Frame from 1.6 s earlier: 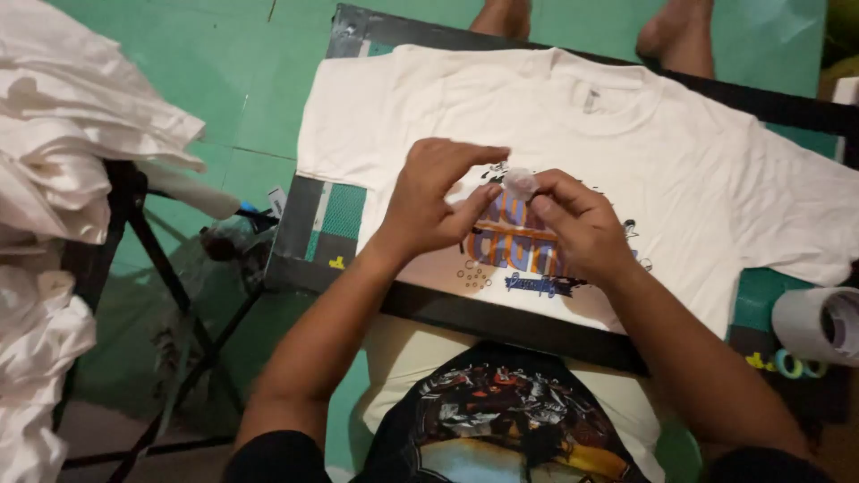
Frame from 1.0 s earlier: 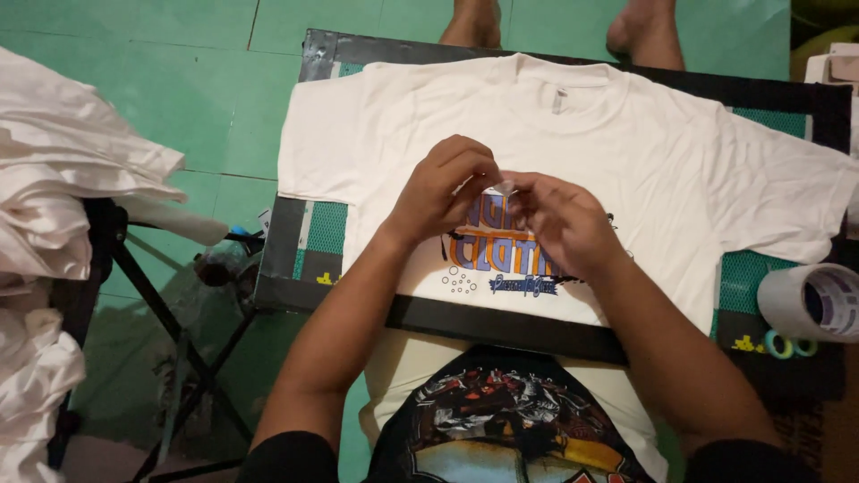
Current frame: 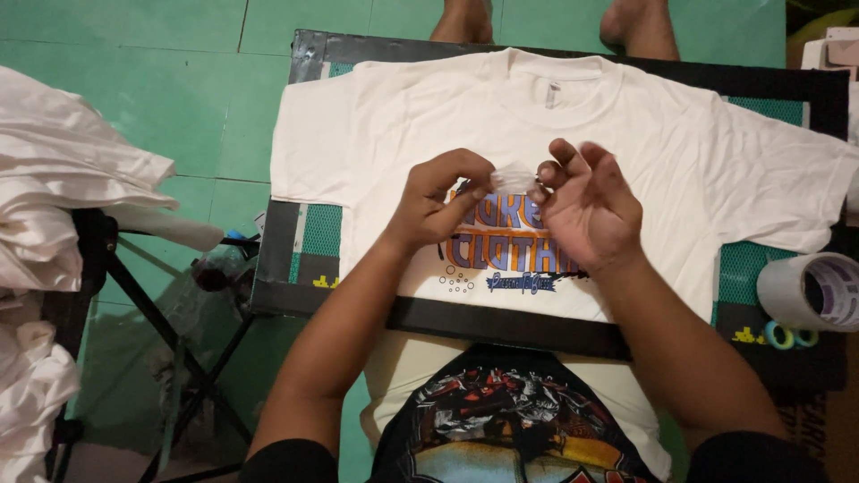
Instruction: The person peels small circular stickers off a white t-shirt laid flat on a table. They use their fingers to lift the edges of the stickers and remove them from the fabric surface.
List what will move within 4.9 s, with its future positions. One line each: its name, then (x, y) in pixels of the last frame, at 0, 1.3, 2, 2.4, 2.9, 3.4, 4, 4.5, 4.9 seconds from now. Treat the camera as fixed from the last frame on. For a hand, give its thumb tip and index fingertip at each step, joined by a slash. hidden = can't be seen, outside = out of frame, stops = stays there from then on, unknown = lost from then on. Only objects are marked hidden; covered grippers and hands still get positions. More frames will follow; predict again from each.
small wad of clear tape: (514, 178) (506, 195) (506, 190) (502, 195) (501, 193) stops
left hand: (482, 181)/(487, 195) (496, 193)/(493, 188) (491, 192)/(485, 166) (493, 196)/(488, 172) (494, 199)/(495, 176) (492, 200)/(491, 179) (495, 198)/(491, 176) (497, 196)/(496, 171) (494, 194)/(499, 192)
right hand: (610, 160)/(586, 146) (523, 192)/(529, 165) (529, 185)/(520, 174) (516, 199)/(516, 182) (512, 197)/(513, 191) (511, 214)/(509, 194) (512, 208)/(505, 201) (520, 200)/(515, 192) (514, 202)/(507, 195)

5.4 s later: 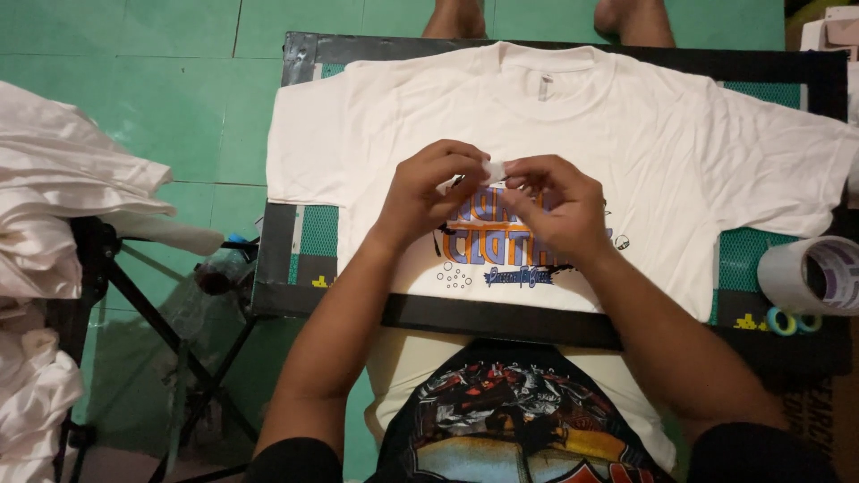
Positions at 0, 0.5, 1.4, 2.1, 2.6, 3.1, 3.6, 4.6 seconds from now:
small wad of clear tape: (494, 172) (500, 175) (497, 188) (502, 187) (500, 187) (506, 186) (453, 215) (396, 246)
left hand: (482, 176)/(485, 178) (489, 185)/(494, 182) (490, 196)/(485, 182) (490, 193)/(482, 183) (493, 194)/(485, 192) (459, 175)/(452, 145) (396, 278)/(367, 206) (420, 292)/(386, 190)
right hand: (499, 194)/(509, 170) (494, 199)/(508, 172) (492, 199)/(499, 192) (494, 206)/(522, 162) (496, 201)/(503, 186) (517, 192)/(509, 190) (464, 225)/(464, 213) (399, 255)/(392, 250)

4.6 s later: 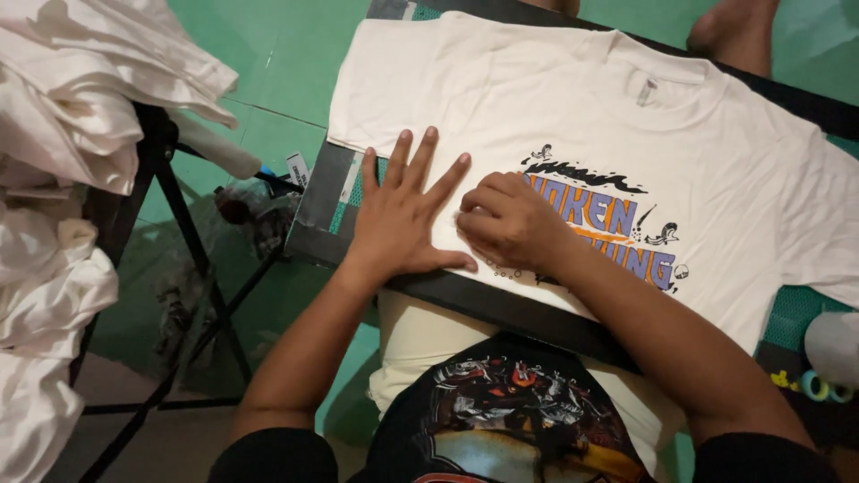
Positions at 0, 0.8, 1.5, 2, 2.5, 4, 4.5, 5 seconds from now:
small wad of clear tape: (460, 220) (459, 216) (463, 211) (469, 207) (500, 178) (477, 253) (484, 244) (474, 244)
left hand: (477, 274)/(468, 158) (472, 273)/(457, 156) (472, 276)/(457, 156) (472, 275)/(457, 156) (472, 268)/(458, 157) (464, 278)/(457, 174) stops
right hand: (461, 230)/(456, 224) (456, 236)/(452, 223) (464, 223)/(458, 213) (465, 221)/(465, 211) (508, 188)/(500, 179) (479, 263)/(476, 258) (488, 257)/(483, 249) (483, 259)/(473, 245)

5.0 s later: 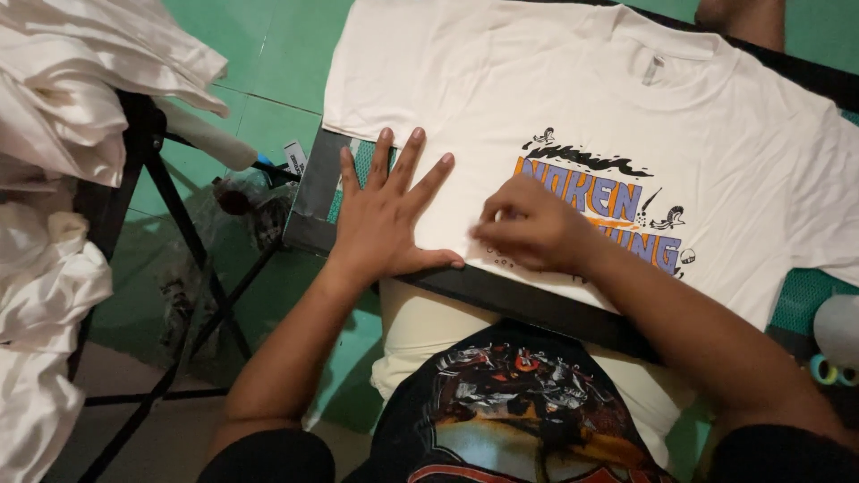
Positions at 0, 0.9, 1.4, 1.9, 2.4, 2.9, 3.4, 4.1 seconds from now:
small wad of clear tape: (474, 232) (463, 250) (482, 239) (480, 220) (465, 245) (474, 242) (604, 117) (544, 198)
left hand: (464, 264)/(453, 159) (455, 190)/(444, 133) stops
right hand: (482, 247)/(472, 233) (471, 258)/(458, 252) (489, 244)/(480, 239) (489, 230)/(480, 220) (469, 250)/(459, 245) (475, 242)/(474, 246) (619, 124)/(613, 122) (553, 208)/(548, 194)

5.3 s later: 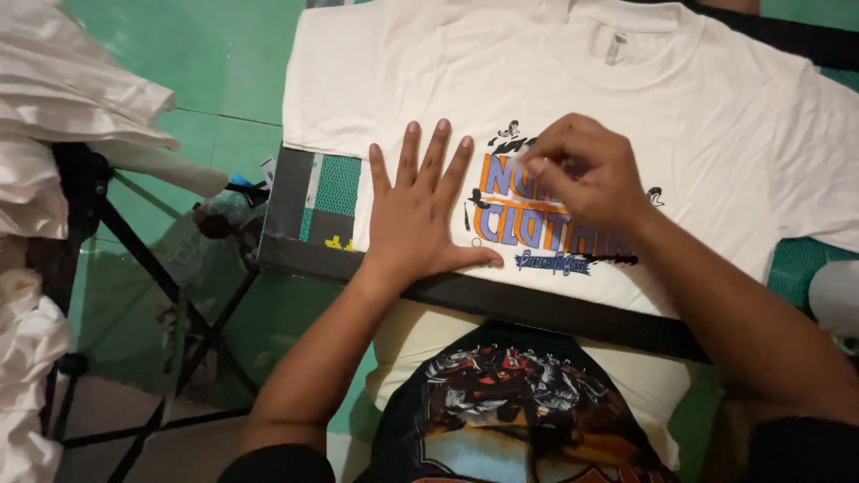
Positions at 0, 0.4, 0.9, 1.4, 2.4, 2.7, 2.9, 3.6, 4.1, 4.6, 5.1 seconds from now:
small wad of clear tape: (525, 161) (493, 218) (482, 228) (506, 235) (566, 212) (582, 248) (570, 251) (602, 238) (662, 229) (695, 217) (653, 226)
left hand: (508, 262)/(468, 139) (508, 263)/(470, 139) (507, 270)/(470, 140) (510, 273)/(472, 138) (544, 259)/(523, 144) (543, 289)/(548, 175) (544, 297)/(550, 175) (548, 284)/(553, 175) (549, 280)/(551, 175) (629, 251)/(619, 153) (624, 255)/(615, 136)
right hand: (534, 167)/(528, 158) (501, 225)/(496, 212) (486, 243)/(485, 225) (508, 242)/(503, 231) (579, 214)/(571, 203) (585, 258)/(585, 248) (574, 266)/(573, 252) (607, 248)/(608, 232) (667, 229)/(672, 217) (706, 222)/(699, 217) (659, 239)/(656, 227)

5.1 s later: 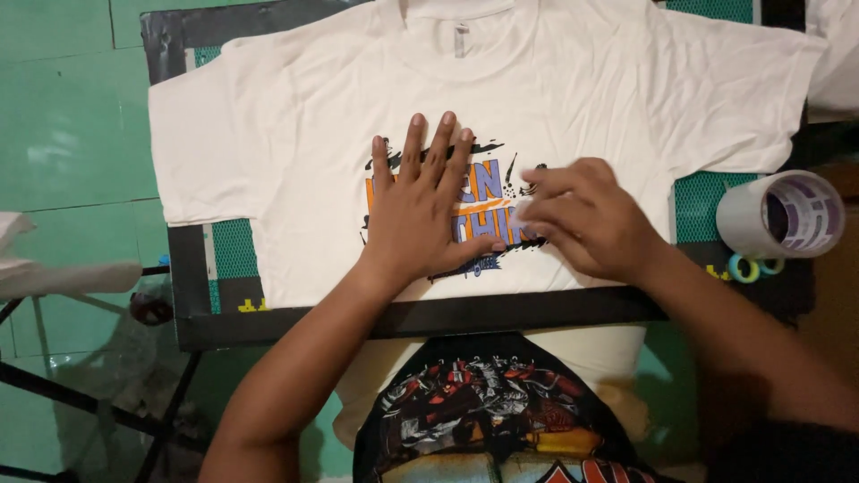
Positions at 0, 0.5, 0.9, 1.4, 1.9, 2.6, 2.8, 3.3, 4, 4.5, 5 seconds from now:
small wad of clear tape: (523, 212) (516, 210) (522, 180) (538, 160) (467, 188) (457, 164) (427, 197) (534, 182) (586, 240) (557, 229) (604, 209)
left hand: (511, 245)/(469, 132) (487, 254)/(456, 145) (443, 252)/(408, 154) (488, 302)/(483, 224) (450, 238)/(430, 172) (429, 269)/(417, 197) (410, 240)/(379, 165) (382, 241)/(339, 171) (521, 284)/(511, 258) (548, 322)/(562, 247) (548, 329)/(569, 254)
right hand: (532, 224)/(527, 212) (529, 225)/(520, 216) (527, 193)/(524, 178) (541, 170)/(538, 163) (471, 189)/(468, 182) (462, 168)/(459, 166) (430, 199)/(428, 200) (537, 197)/(534, 189) (599, 249)/(590, 246) (558, 242)/(555, 234) (612, 201)/(604, 202)

